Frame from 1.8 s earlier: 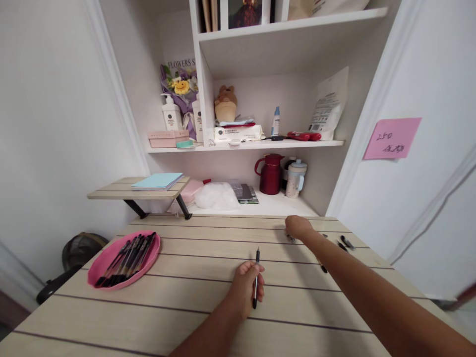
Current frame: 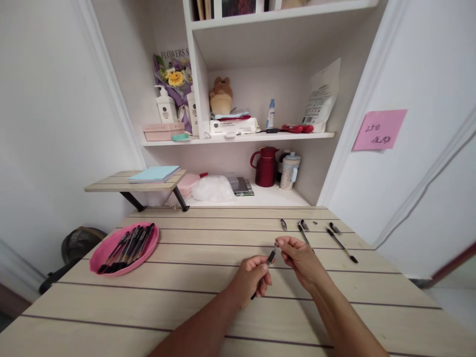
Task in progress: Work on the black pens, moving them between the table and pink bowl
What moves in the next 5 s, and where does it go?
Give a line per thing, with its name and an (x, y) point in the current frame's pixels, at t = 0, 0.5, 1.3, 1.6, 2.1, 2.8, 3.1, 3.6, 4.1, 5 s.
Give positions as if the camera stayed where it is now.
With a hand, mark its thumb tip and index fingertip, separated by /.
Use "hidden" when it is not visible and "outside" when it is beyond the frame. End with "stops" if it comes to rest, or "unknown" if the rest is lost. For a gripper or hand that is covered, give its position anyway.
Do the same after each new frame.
black pen: (263, 274) (262, 271) (262, 268) (262, 269) (262, 269) (262, 269) (262, 269) (262, 269) (261, 267) (257, 261)
small metal pen tip: (277, 244) (273, 248) hidden hidden hidden hidden hidden hidden hidden (263, 242)
left hand: (269, 265)/(274, 263) (268, 264)/(272, 262) (266, 263)/(270, 262) (267, 264)/(270, 263) (267, 264)/(270, 263) (267, 264)/(271, 264) (267, 264)/(271, 264) (267, 264)/(271, 263) (266, 263)/(270, 262) (260, 257)/(264, 256)
right hand: (278, 242)/(278, 244) (273, 246)/(275, 251) (273, 245)/(268, 245) (272, 247)/(270, 249) (273, 246)/(273, 252) (271, 248)/(271, 251) (271, 249)/(270, 250) (271, 248)/(272, 251) (271, 246)/(272, 252) (278, 223)/(279, 222)

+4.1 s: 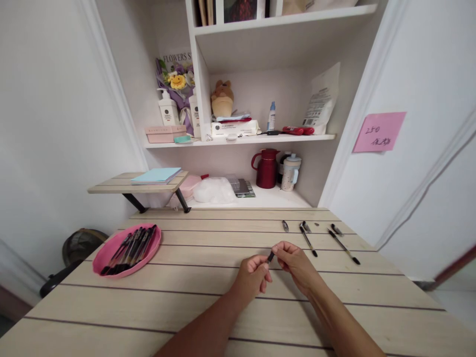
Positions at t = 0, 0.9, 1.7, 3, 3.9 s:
clear and black pen cap: (286, 226) hidden (285, 237) (272, 251) (271, 251)
small metal pen tip: hidden (266, 243) (276, 247) hidden hidden
left hand: (269, 264)/(273, 263) (262, 259)/(266, 258) (269, 267)/(273, 266) (271, 267)/(270, 260) (268, 267)/(264, 253)
right hand: (273, 247)/(275, 253) (279, 224)/(281, 224) (286, 239)/(285, 240) (272, 253)/(269, 249) (270, 255)/(268, 258)

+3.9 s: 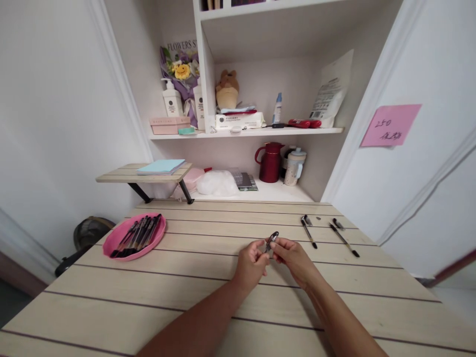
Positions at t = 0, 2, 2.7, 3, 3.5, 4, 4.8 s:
black pen: (264, 255) (132, 232) hidden hidden hidden hidden hidden
black pen: (309, 233) (309, 233) (307, 229) (297, 233) (272, 245) (269, 241) (280, 251)
clear and black pen cap: (271, 240) (135, 228) hidden hidden hidden hidden hidden
small metal pen tip: hidden hidden hidden (304, 216) hidden hidden (293, 227)
left hand: (268, 256)/(265, 243) (131, 236)/(129, 237) (187, 225)/(190, 222) (274, 248)/(271, 243) (266, 237)/(268, 241) (266, 237)/(269, 242) (281, 243)/(283, 240)
right hand: (271, 244)/(269, 247) (263, 255)/(265, 264) (310, 235)/(318, 236) (300, 239)/(299, 242) (302, 216)/(301, 218) (306, 220)/(301, 221) (293, 228)/(292, 230)

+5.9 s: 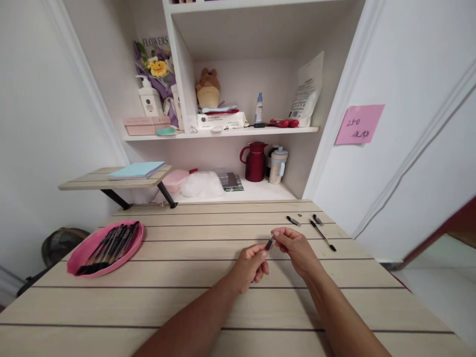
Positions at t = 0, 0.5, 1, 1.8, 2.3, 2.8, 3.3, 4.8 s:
right hand: (275, 234)/(273, 235) (272, 236)/(272, 239) (271, 237)/(272, 240) (271, 239)/(269, 241) (271, 237)/(267, 234) (271, 238)/(270, 240) (271, 237)/(267, 236) (280, 221)/(270, 223)

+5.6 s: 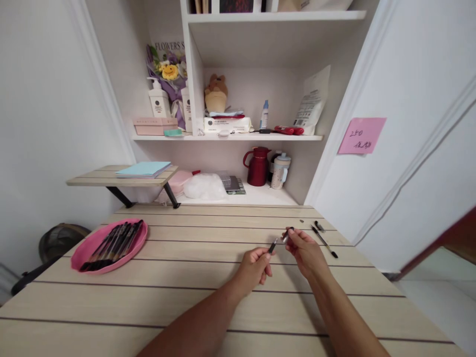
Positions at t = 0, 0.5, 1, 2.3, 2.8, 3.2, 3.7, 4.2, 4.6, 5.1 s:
black pen: (265, 260) (266, 260) (264, 261) (193, 214) hidden hidden hidden hidden hidden hidden
black pen: (324, 242) (324, 242) (324, 242) (324, 242) (324, 242) (324, 242) (319, 237) (274, 255) (268, 254) (276, 259)
clear and black pen cap: (287, 233) (283, 234) (275, 243) (194, 208) hidden hidden hidden hidden hidden hidden
small metal pen tip: (301, 220) (301, 220) (301, 220) (301, 220) (301, 220) (301, 220) (301, 220) (301, 220) (297, 225) (291, 233)
left hand: (271, 255)/(275, 255) (272, 256)/(276, 257) (270, 258)/(276, 261) (195, 222)/(193, 219) unknown
right hand: (289, 231)/(286, 233) (285, 232)/(284, 229) (275, 240)/(275, 241) (270, 278)/(274, 287) (269, 279)/(270, 283) (295, 260)/(296, 266) (322, 241)/(326, 245) (290, 237)/(292, 244) (299, 221)/(294, 222) (294, 230)/(293, 230)

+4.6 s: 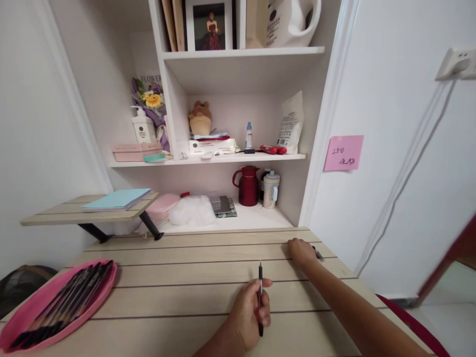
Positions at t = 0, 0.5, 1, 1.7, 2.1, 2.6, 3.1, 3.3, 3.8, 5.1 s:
black pen: (260, 299) (269, 308) (274, 312) (273, 311) (272, 311) (271, 312) (272, 312) (271, 310) (272, 312) (269, 305)
clear and black pen cap: (318, 254) (318, 254) (318, 254) (318, 254) (318, 254) (318, 254) (318, 254) (318, 254) (318, 254) (304, 251)
small metal pen tip: (294, 256) (287, 267) (288, 271) (287, 276) (282, 282) hidden hidden hidden hidden (279, 273)
left hand: (258, 280)/(268, 284) (272, 289)/(281, 294) (277, 295)/(286, 302) (277, 295)/(287, 301) (276, 294)/(286, 300) (277, 295)/(285, 301) (276, 295)/(282, 302) (277, 295)/(281, 305) (277, 295)/(283, 303) (272, 290)/(282, 293)
right hand: (295, 250)/(290, 250) (288, 266)/(287, 264) (293, 272)/(292, 264) (288, 274)/(289, 266) (284, 280)/(283, 269) (286, 277)/(280, 271) (282, 284)/(280, 283) (282, 284)/(278, 278) (284, 282)/(283, 283) (302, 253)/(309, 258)

